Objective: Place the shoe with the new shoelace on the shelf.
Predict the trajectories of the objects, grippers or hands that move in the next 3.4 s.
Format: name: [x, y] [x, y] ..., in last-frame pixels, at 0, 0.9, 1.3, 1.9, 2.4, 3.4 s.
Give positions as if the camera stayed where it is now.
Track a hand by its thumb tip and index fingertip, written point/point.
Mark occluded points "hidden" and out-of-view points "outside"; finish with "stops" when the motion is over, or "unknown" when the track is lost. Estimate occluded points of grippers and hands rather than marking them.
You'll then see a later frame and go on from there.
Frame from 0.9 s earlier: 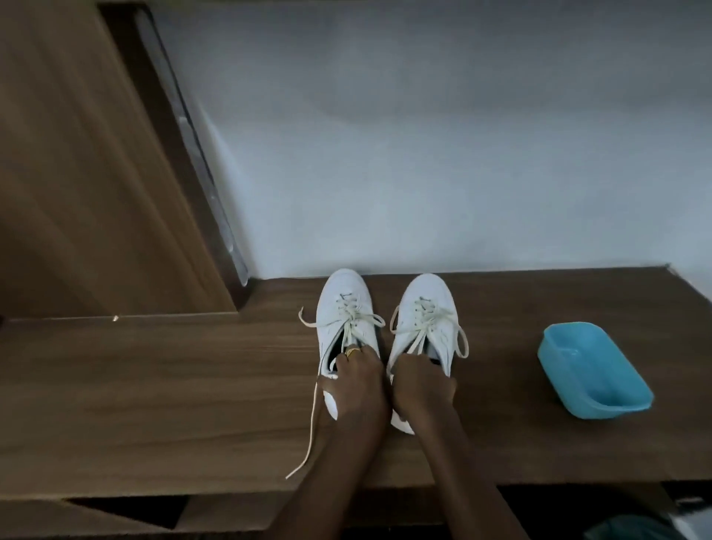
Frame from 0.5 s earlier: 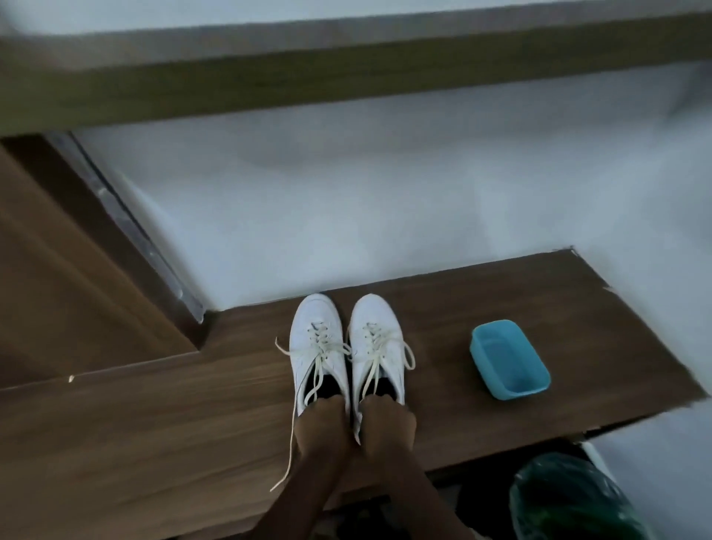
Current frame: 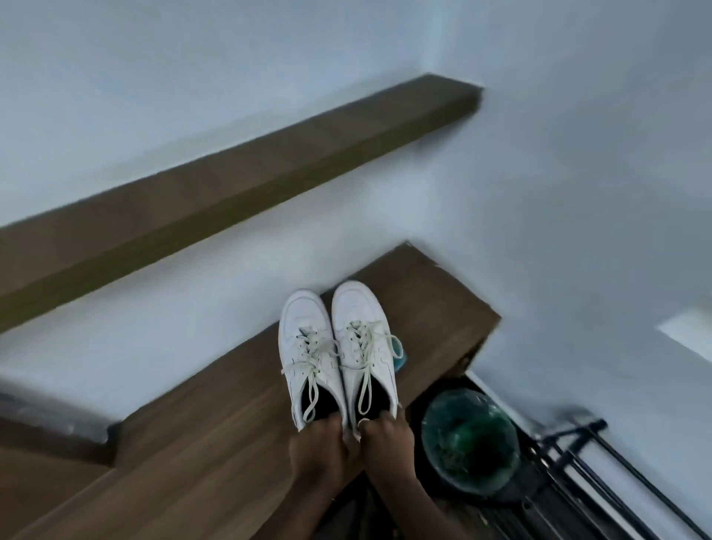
white lace-up sneaker: [310, 359] [626, 492] [628, 512] [618, 510] [624, 515] [624, 515]
white lace-up sneaker: [365, 351] outside outside outside [678, 537] hidden
blue plastic tub: [397, 353] [397, 353] [397, 353] [397, 353] [397, 353] [451, 291]
left hand: [367, 428]/[343, 429] outside outside outside [433, 366]/[427, 355] [438, 289]/[421, 279]
right hand: [352, 452]/[370, 470] outside outside outside [445, 378]/[450, 387] [472, 300]/[477, 303]

